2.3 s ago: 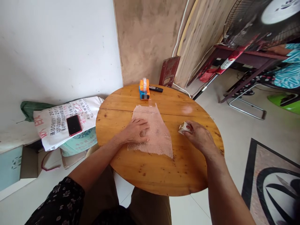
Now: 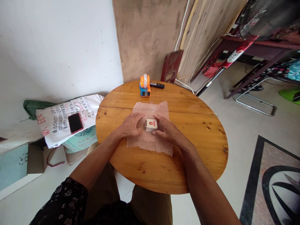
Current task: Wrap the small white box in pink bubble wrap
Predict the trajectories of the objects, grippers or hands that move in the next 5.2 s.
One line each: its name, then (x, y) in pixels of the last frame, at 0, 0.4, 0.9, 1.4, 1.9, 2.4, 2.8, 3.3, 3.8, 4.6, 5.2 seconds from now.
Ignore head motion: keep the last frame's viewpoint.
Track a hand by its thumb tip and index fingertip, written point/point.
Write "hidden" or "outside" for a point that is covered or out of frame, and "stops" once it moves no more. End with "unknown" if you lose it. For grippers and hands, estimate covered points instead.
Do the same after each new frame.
pink bubble wrap sheet: (150, 130) (150, 128) (150, 127) (150, 117) (151, 117) (152, 119) (152, 119) (151, 117) stops
left hand: (140, 129)/(144, 115) (140, 128)/(146, 118) (142, 129)/(150, 119) (150, 133)/(152, 122) (147, 123)/(145, 124) (147, 123)/(144, 124) (147, 123)/(143, 123) (143, 121)/(142, 121) (138, 120)/(136, 114) (137, 121)/(138, 113) (139, 120)/(135, 122)
right hand: (154, 130)/(152, 117) (157, 134)/(160, 135) (157, 148)/(155, 147) (157, 124)/(156, 128) (157, 121)/(157, 123) (156, 123)/(158, 125) (161, 118)/(160, 118) (148, 128)/(149, 126) (148, 129)/(147, 126) stops

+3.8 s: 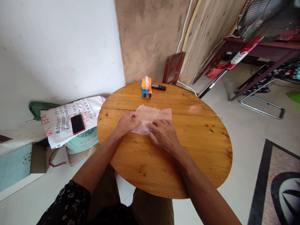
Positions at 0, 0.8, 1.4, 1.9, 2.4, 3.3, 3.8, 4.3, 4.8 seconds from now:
pink bubble wrap sheet: (151, 119) (151, 119) (151, 119) (152, 119) (157, 122) (156, 121) (152, 118) (151, 116) (151, 115)
left hand: (138, 122)/(137, 116) (138, 123)/(139, 115) (140, 122)/(136, 124) (148, 120)/(149, 122) (151, 130)/(152, 131) (152, 129)/(154, 127) (152, 129)/(154, 126) (154, 127)/(149, 124) (156, 126)/(149, 127)
right hand: (148, 131)/(148, 128) (148, 131)/(147, 128) (148, 131)/(147, 128) (152, 132)/(150, 124) (164, 127)/(160, 120) (161, 127)/(161, 120) (153, 118)/(156, 113) (157, 124)/(156, 113) (157, 126)/(154, 113)

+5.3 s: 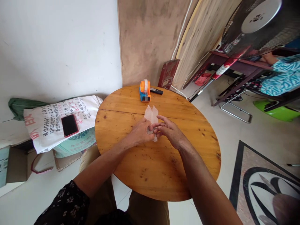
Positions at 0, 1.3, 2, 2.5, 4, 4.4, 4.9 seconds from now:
pink bubble wrap sheet: (151, 119) (153, 127) (153, 124) (153, 123) (153, 132) (152, 135) (152, 136)
left hand: (153, 135)/(151, 132) (152, 136)/(158, 128) (152, 136)/(158, 129) (152, 136)/(157, 131) (152, 133)/(149, 119) (154, 135)/(150, 132) (154, 135)/(153, 133)
right hand: (157, 128)/(155, 116) (151, 113)/(149, 108) (151, 115)/(153, 113) (152, 113)/(154, 114) (156, 130)/(156, 132) (154, 134)/(154, 137) (154, 135)/(153, 138)

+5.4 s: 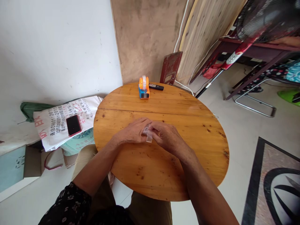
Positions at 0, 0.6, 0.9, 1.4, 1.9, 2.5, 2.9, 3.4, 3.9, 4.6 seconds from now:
pink bubble wrap sheet: (149, 133) (148, 128) (146, 128) (149, 127) (149, 125) (148, 127) stops
left hand: (149, 136)/(153, 129) (149, 128)/(150, 126) (146, 125)/(145, 126) (153, 127)/(156, 123) (153, 124)/(154, 120) (153, 127)/(152, 124) (152, 131)/(152, 126) (151, 131)/(152, 126) (149, 131)/(151, 127) (149, 130)/(149, 126)
right hand: (151, 132)/(149, 133) (151, 124)/(150, 126) (148, 133)/(148, 123) (148, 127)/(151, 112) (152, 121)/(152, 111) (152, 122)/(151, 119) (154, 119)/(152, 121) (156, 119)/(153, 121) (156, 120)/(152, 121) (153, 121)/(150, 122)

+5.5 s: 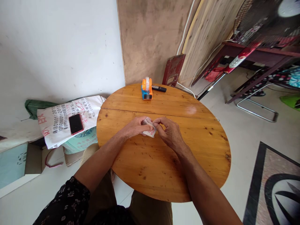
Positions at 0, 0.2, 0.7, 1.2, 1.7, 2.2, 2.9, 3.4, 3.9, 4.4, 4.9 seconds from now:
left hand: (153, 128)/(152, 126) (154, 128)/(153, 125) (153, 127)/(152, 125) (151, 127)/(153, 123) (152, 127)/(153, 123) (151, 127)/(152, 123) (148, 121)/(150, 120) (147, 122)/(150, 120) stops
right hand: (155, 124)/(153, 125) (156, 124)/(153, 125) (155, 124)/(152, 125) (155, 123)/(152, 125) (155, 125)/(151, 127) (154, 125)/(149, 126) (152, 125)/(146, 120) (153, 127)/(147, 124) (152, 128)/(147, 126) (152, 130)/(147, 126) (154, 129)/(148, 125)

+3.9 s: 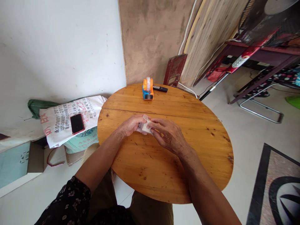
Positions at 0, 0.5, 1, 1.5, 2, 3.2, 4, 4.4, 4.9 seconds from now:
small white box with red logo: (146, 127) (146, 127) (148, 127) (149, 126) (152, 129) (152, 131) stops
pink bubble wrap sheet: (145, 126) (145, 125) (147, 127) (148, 126) (151, 130) (151, 132) stops
left hand: (146, 122)/(151, 120) (147, 122)/(150, 121) (147, 122)/(152, 121) (146, 121)/(151, 117) (144, 120)/(145, 116) (149, 126)/(150, 127) (148, 127)/(148, 128) (148, 124)/(147, 124) (146, 124)/(147, 125)
right hand: (153, 128)/(148, 127) (153, 130)/(148, 127) (154, 129)/(149, 125) (151, 132)/(150, 116) (154, 133)/(153, 120) (156, 136)/(153, 123) (154, 136)/(149, 123) (156, 139)/(153, 122) (155, 139)/(151, 124)

